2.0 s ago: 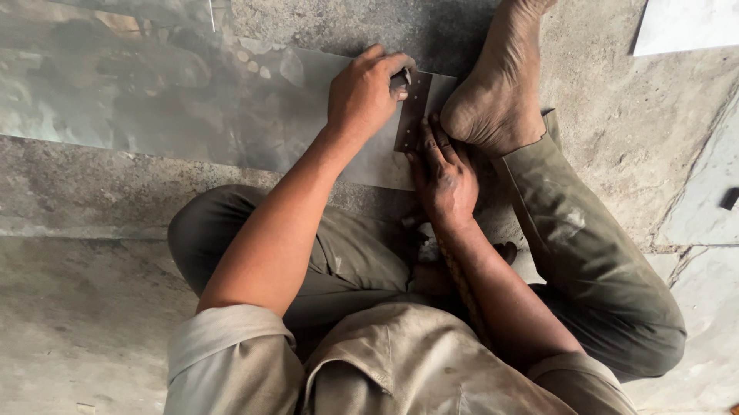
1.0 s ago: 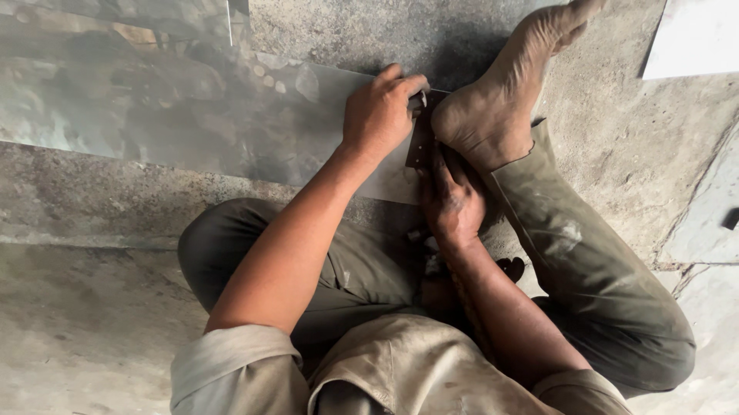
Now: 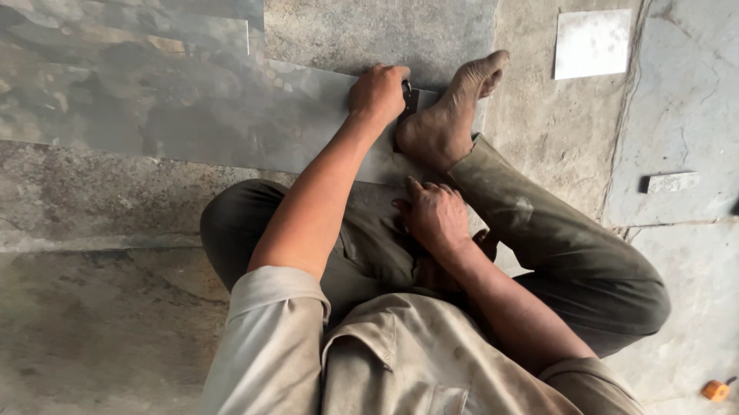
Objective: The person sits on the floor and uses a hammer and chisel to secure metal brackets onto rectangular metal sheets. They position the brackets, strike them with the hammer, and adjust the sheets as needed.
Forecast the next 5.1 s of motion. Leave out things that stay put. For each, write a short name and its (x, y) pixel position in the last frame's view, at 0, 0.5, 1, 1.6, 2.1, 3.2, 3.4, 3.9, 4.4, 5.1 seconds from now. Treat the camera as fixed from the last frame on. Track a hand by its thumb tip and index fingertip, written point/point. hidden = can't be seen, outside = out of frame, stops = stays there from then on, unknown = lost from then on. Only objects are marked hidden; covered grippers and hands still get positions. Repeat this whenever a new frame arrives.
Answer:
ball-peen hammer with wooden handle: hidden hidden hidden hidden (428, 234) (497, 203) (583, 181) (464, 126) (507, 170) (659, 248)
steel punch chisel: (405, 89) (404, 94) (398, 98) (400, 96) (384, 69) (404, 74) (406, 76) (409, 80) (402, 83) (405, 86)
left hand: (394, 87)/(405, 78) (391, 91)/(402, 81) (388, 101)/(399, 81) (390, 101)/(401, 81) (394, 77)/(388, 74) (411, 85)/(402, 74) (413, 86)/(404, 68) (416, 90)/(412, 66) (408, 96)/(400, 82) (409, 96)/(403, 79)
right hand: (397, 204)/(411, 182) (392, 205)/(407, 157) (393, 210)/(406, 158) (396, 210)/(406, 160) (431, 243)/(442, 204) (483, 269)/(517, 228) (513, 243)/(589, 223) (459, 189)/(481, 139) (485, 235)/(525, 195) (570, 255)/(674, 256)

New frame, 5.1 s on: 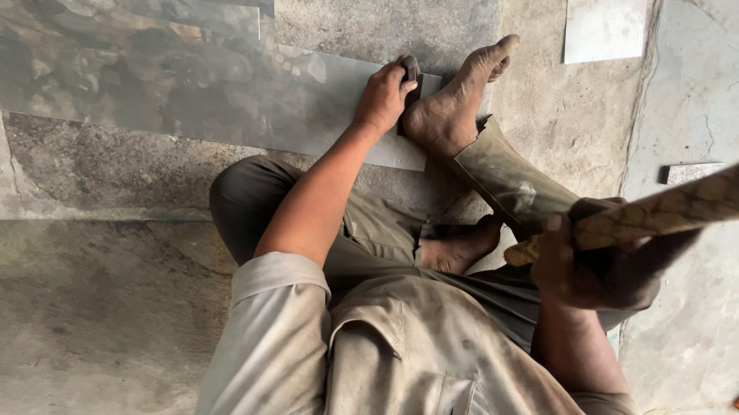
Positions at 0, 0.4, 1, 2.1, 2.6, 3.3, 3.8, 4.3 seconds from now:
ball-peen hammer with wooden handle: (658, 213) (458, 123) (437, 233) (451, 252) stops
steel punch chisel: (411, 69) (415, 81) (330, 35) hidden (337, 102) (363, 103) hidden hidden
brown metal bracket with holes: (411, 101) (411, 101) (411, 101) (437, 128) (471, 90) (498, 104) (532, 132) (470, 139)
long rectangular metal sheet: (225, 92) (225, 92) (225, 92) (287, 100) (239, 85) (401, 121) (463, 132) (522, 139)
left hand: (415, 80)/(409, 62) (419, 86)/(419, 67) (328, 5)/(340, 27) (308, 89)/(286, 92) (357, 114)/(341, 113) (370, 112)/(357, 107) (386, 101)/(376, 101) (345, 93)/(348, 96)
right hand: (569, 226)/(675, 222) (457, 193)/(473, 147) (453, 286)/(458, 247) (455, 136)/(466, 124) (479, 119)/(478, 109) (509, 128)/(510, 121) (531, 136)/(530, 140) (464, 136)/(463, 135)

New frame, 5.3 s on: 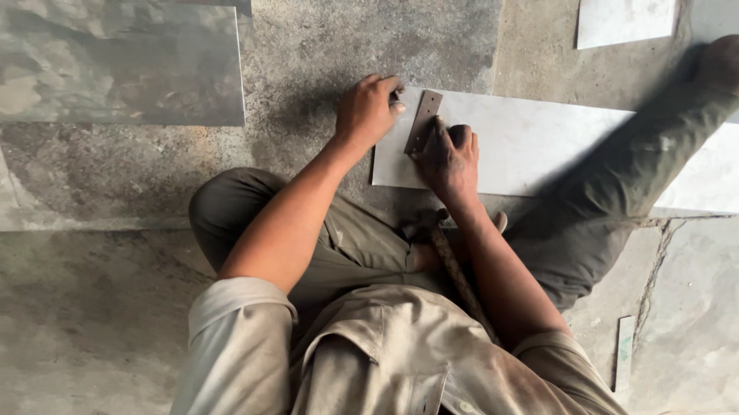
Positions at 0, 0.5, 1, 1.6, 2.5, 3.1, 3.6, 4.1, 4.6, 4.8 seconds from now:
ball-peen hammer with wooden handle: (450, 263) (450, 263) (450, 263) (450, 263) (450, 263) (450, 263) (450, 263) (451, 276) (452, 291) (451, 285)
brown metal bracket with holes: (423, 122) (412, 129) (412, 130) (411, 129) (411, 130) (412, 125) (412, 121) (416, 117) (419, 101) (417, 107)
left hand: (403, 108)/(400, 90) (403, 122)/(406, 89) (405, 120)/(404, 91) (406, 120)/(405, 93) (405, 120)/(404, 92) (404, 119)/(405, 87) (403, 109)/(407, 73) (408, 70)/(418, 66) stops
right hand: (413, 153)/(435, 112) (411, 165)/(420, 120) (409, 163)/(421, 121) (409, 163)/(421, 120) (410, 165)/(420, 120) (410, 163)/(421, 117) (464, 234)/(478, 228) (473, 320)/(484, 275) (464, 311)/(461, 268) (464, 313)/(458, 265)

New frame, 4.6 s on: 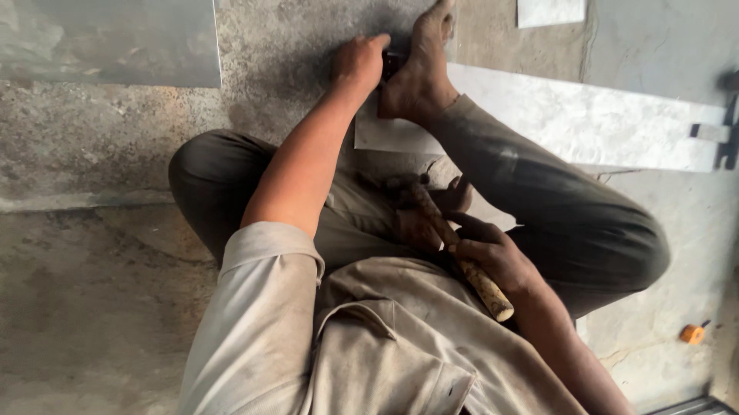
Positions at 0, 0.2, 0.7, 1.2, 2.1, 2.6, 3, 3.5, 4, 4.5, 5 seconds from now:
ball-peen hammer with wooden handle: (445, 233) (443, 227) (439, 214) (430, 212) (465, 174) (562, 109) (438, 90) (467, 110) (594, 97) (438, 109) (428, 213)
steel punch chisel: hidden hidden hidden (381, 16) (385, 40) (387, 41) (394, 52) (382, 49) (385, 51) (387, 53) (369, 70)
left hand: (383, 41)/(387, 37) (380, 46)/(386, 42) (381, 74)/(377, 44) (375, 0)/outside (395, 48)/(382, 20) (397, 48)/(385, 20) (398, 57)/(394, 32) (391, 56)/(381, 40) (393, 58)/(382, 36) (396, 56)/(387, 41) (380, 80)/(363, 73)
right hand: (458, 249)/(446, 217) (458, 250)/(444, 214) (462, 248)/(444, 204) (449, 245)/(440, 227) (466, 244)/(479, 206) (504, 192)/(561, 149) (453, 162)/(470, 109) (461, 186)/(491, 138) (507, 177)/(563, 139) (448, 192)/(463, 141) (445, 256)/(447, 223)

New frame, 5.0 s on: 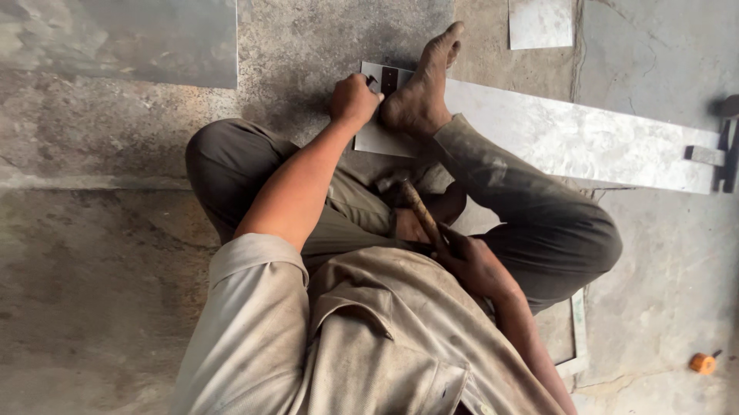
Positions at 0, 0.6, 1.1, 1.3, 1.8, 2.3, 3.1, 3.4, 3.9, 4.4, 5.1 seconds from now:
steel punch chisel: (372, 83) (371, 132) (369, 124) (368, 129) (374, 137) stops
brown metal bracket with holes: (388, 85) (388, 85) (390, 85) (388, 105) (389, 120) (389, 118) stops
left hand: (382, 92)/(367, 85) (360, 128)/(367, 108) (358, 124)/(372, 95) (361, 118)/(374, 104) (362, 133)/(378, 126) (373, 143)/(374, 102) (371, 127)/(381, 99) (373, 140)/(381, 105) stops
right hand: (436, 253)/(440, 224) (421, 187)/(431, 180) (382, 147)/(389, 99) (384, 153)/(382, 116) (385, 141)/(392, 112) (380, 135)/(387, 107) (383, 137)/(388, 120) (386, 141)/(390, 125) (385, 134)/(389, 122) (387, 135)/(390, 126) (389, 142)/(391, 134)

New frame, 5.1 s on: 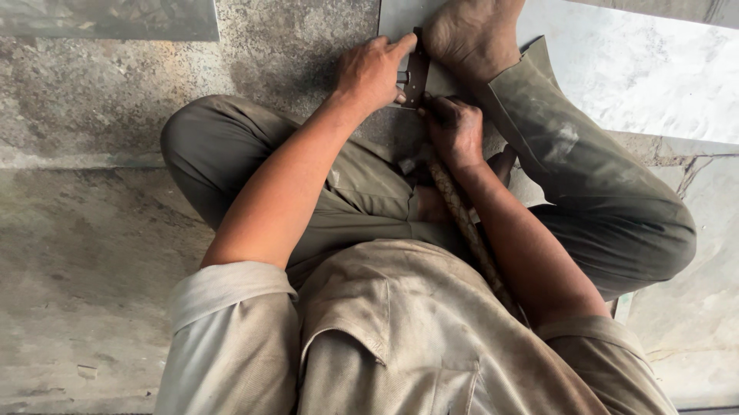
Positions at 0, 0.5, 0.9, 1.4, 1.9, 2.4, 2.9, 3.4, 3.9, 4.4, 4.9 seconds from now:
ball-peen hammer with wooden handle: (453, 201) (453, 201) (453, 201) (459, 206) (454, 202) (485, 179) (575, 205) (457, 137) (505, 148) (633, 194) (488, 123)
steel punch chisel: (402, 78) (404, 78) (406, 75) (376, 45) (409, 76) (405, 71) (406, 72) (417, 82) (405, 57) (408, 57) (391, 29)
brown metal bracket with holes: (417, 70) (417, 71) (416, 77) (417, 106) stops
left hand: (403, 95)/(412, 37) (403, 89)/(413, 35) (404, 89)/(414, 29) (390, 47)/(390, 39) (419, 92)/(414, 66) (416, 86)/(408, 68) (415, 87)/(407, 57) (416, 97)/(415, 74) (416, 69)/(409, 58) (418, 70)/(410, 50) (404, 35)/(392, 30)
right hand: (415, 103)/(418, 91) (417, 106)/(421, 92) (423, 112)/(424, 95) (467, 254)/(474, 205) (458, 243)/(459, 203) (475, 248)/(501, 196) (515, 257)/(582, 252) (474, 211)/(471, 167) (490, 225)/(521, 181) (532, 244)/(620, 246) (483, 198)/(512, 152)

